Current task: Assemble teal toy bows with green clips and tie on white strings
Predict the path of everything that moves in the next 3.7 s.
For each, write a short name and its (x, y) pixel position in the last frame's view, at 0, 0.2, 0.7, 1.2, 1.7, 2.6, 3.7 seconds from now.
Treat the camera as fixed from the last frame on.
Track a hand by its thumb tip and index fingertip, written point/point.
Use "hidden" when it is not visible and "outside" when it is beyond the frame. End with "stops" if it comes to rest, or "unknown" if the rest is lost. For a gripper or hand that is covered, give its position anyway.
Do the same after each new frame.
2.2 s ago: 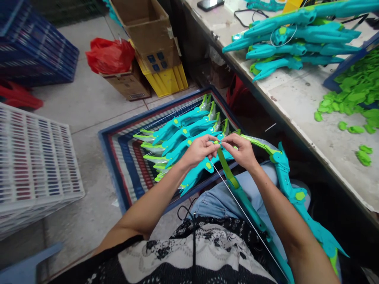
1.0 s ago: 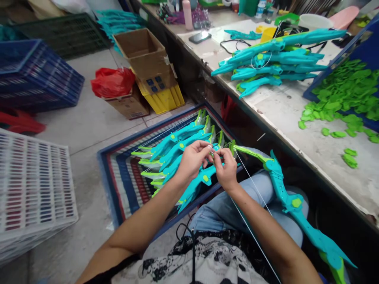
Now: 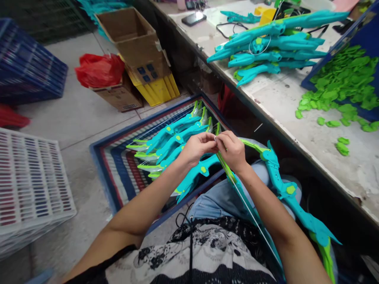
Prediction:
teal toy bow with green tips: (252, 215) (253, 216) (260, 224) (267, 219) (248, 202) (188, 158) (180, 149)
teal toy bow with green tips: (290, 190) (290, 190) (291, 197) (280, 207) (257, 197) (191, 153) (185, 146)
white string: (250, 211) (250, 220) (239, 233) (280, 206) (277, 189) (176, 147) hidden
left hand: (219, 143)/(216, 141) (221, 143)/(217, 146) (207, 183)/(211, 181) (253, 204)/(264, 194) (234, 186)/(241, 181) (185, 162)/(180, 158) (179, 156)/(177, 145)
right hand: (218, 139)/(214, 142) (220, 140)/(218, 145) (270, 179)/(277, 172) (280, 202)/(271, 194) (311, 186)/(304, 181) (296, 195)/(296, 192) (324, 242)/(321, 239)

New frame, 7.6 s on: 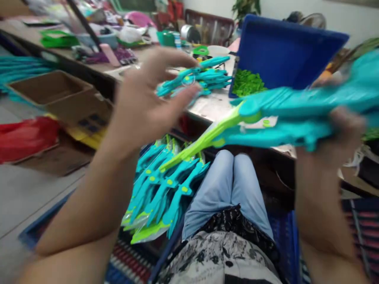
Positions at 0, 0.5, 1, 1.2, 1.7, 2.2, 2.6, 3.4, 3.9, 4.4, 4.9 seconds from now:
teal toy bow with green tips: (335, 96) (245, 164) (247, 170) (245, 169) (244, 165) (244, 164) (245, 166) (245, 166) (247, 171) (249, 174) (248, 177)
teal toy bow with green tips: (317, 130) (237, 189) (245, 190) stops
small green clip: (265, 127) (265, 127) (265, 127) (264, 126) (271, 145) (247, 164) (246, 168) (244, 164) hidden hidden hidden
small green clip: (265, 123) (265, 123) (265, 123) (265, 123) (265, 123) (265, 123) (265, 123) (265, 126) (271, 141) (255, 175) (249, 179)
left hand: (186, 80)/(189, 59) (233, 177)/(231, 168) (230, 173)/(237, 166) (230, 173)/(236, 165) (245, 172)/(242, 154) (249, 159)/(250, 159) (252, 163)/(249, 161) (241, 172)/(248, 163) (250, 172)/(247, 171) (253, 174)/(249, 176) (255, 173)/(252, 176)
right hand: (321, 106)/(312, 89) (247, 182)/(243, 185) (273, 130)/(269, 129) (262, 123)/(265, 125) (273, 143)/(271, 140) (248, 166)/(246, 163) (247, 166)/(248, 158) (267, 127)/(264, 127) (271, 137)/(271, 135) (255, 180)/(253, 175) (248, 183)/(245, 179)

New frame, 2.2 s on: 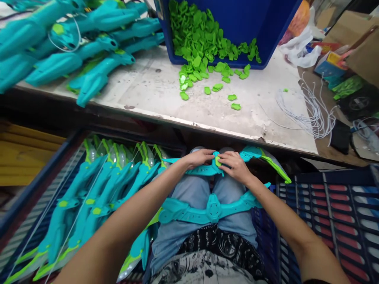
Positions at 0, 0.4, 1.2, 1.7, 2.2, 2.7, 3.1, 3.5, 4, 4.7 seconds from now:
teal toy bow with green tips: (214, 164) (216, 166) (216, 164) (217, 175) (218, 183) (220, 183) (221, 181) (220, 182) stops
small green clip: (236, 106) (236, 106) (235, 104) (245, 124) (227, 186) (221, 187) (222, 184) (222, 186) (220, 187) (217, 188)
left hand: (218, 157)/(221, 155) (222, 161)/(220, 156) (212, 174)/(220, 160) (220, 178)/(217, 175) (223, 185)/(220, 183) (225, 181)/(223, 181) (225, 186)/(219, 182) (224, 187)/(220, 182) (224, 186)/(219, 182) (221, 186)/(214, 181)
right hand: (218, 167)/(215, 163) (217, 167)/(218, 155) (236, 107)/(233, 106) (243, 120)/(243, 116) (226, 189)/(224, 182) (220, 191)/(216, 185) (220, 185)/(223, 178) (219, 190)/(221, 180) stops

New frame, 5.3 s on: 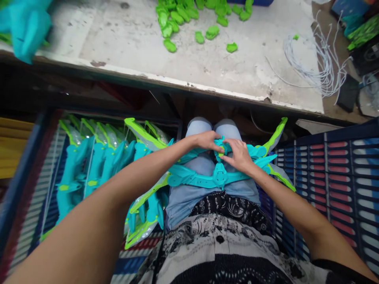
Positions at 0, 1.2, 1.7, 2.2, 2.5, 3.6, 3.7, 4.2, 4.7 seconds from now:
teal toy bow with green tips: (220, 148) (218, 135) stops
teal toy bow with green tips: (220, 176) (218, 174) (224, 169) (225, 171) (224, 172) (224, 169) (225, 168) (224, 178) (225, 180)
small green clip: (221, 149) (218, 133) stops
small green clip: (232, 47) (231, 48) (245, 82) (226, 170) (224, 170) (224, 164) (224, 159) hidden hidden
small green clip: (170, 46) (170, 46) (170, 46) (170, 46) (170, 46) (169, 42) (170, 41) (229, 86) (228, 168)
left hand: (224, 152)/(218, 147) (218, 176)/(214, 164) (225, 169)/(219, 166) (226, 166)/(221, 166) (229, 166)/(222, 167) (224, 183)/(227, 161) (221, 177)/(226, 161) (227, 177)/(221, 176) (231, 174)/(225, 176)
right hand: (221, 155)/(222, 142) (230, 51)/(225, 51) (244, 88)/(238, 85) (228, 174)/(224, 170) (226, 175)/(222, 172) (170, 47)/(168, 41) (170, 40)/(168, 42) (230, 82)/(227, 78) (229, 174)/(226, 167)

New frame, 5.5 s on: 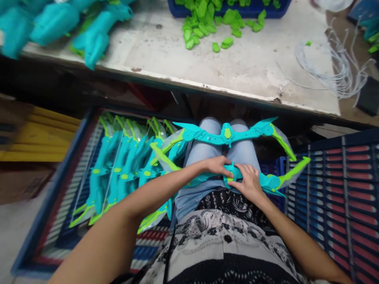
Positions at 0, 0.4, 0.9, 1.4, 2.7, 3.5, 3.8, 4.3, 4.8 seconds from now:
teal toy bow with green tips: (227, 134) (227, 134) (222, 134) (216, 137) (209, 137) stops
teal toy bow with green tips: (231, 176) (230, 172) (216, 170) stops
small green clip: (227, 133) (227, 133) (222, 133) hidden hidden (209, 136) stops
small green clip: (230, 179) (228, 167) (216, 169) stops
white string: hidden hidden hidden hidden (308, 96) (294, 129) (292, 142) (292, 145) (292, 141)
left hand: (233, 177)/(226, 172) (223, 176)/(233, 169) (233, 153)/(233, 137) (266, 131)/(256, 135) (260, 106)/(263, 98) (313, 151)/(308, 150) (315, 182)/(308, 181) (291, 201)/(289, 200) (295, 202)/(294, 204)
right hand: (227, 178)/(231, 164) (236, 179)/(236, 169) (275, 146)/(280, 134) (281, 151)/(280, 138) (292, 89)/(288, 93) (296, 154)/(291, 151) (304, 186)/(299, 185) (313, 209)/(308, 208) (302, 203)/(298, 201)

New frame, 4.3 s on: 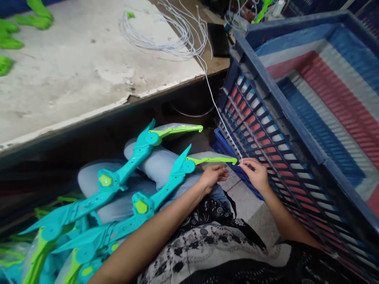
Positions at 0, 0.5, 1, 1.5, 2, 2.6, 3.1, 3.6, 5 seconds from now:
white string: (218, 112) (216, 109) (222, 136) (215, 150) (204, 172) stops
white string: hidden hidden hidden hidden hidden (192, 37) (167, 17) (180, 15) (184, 92)
bundle of white strings: (175, 33) (175, 33) (175, 33) (175, 33) (175, 33) (172, 41) (155, 31) (158, 26) (158, 26)
left hand: (229, 168)/(228, 167) (234, 165)/(234, 167) (199, 183)/(196, 191) unknown
right hand: (242, 163)/(240, 164) (236, 162)/(233, 164) (233, 162)/(235, 149) (228, 161)/(221, 153) (181, 29)/(193, 32) (177, 35)/(183, 25) outside (164, 58)/(165, 61) (203, 125)/(203, 126)

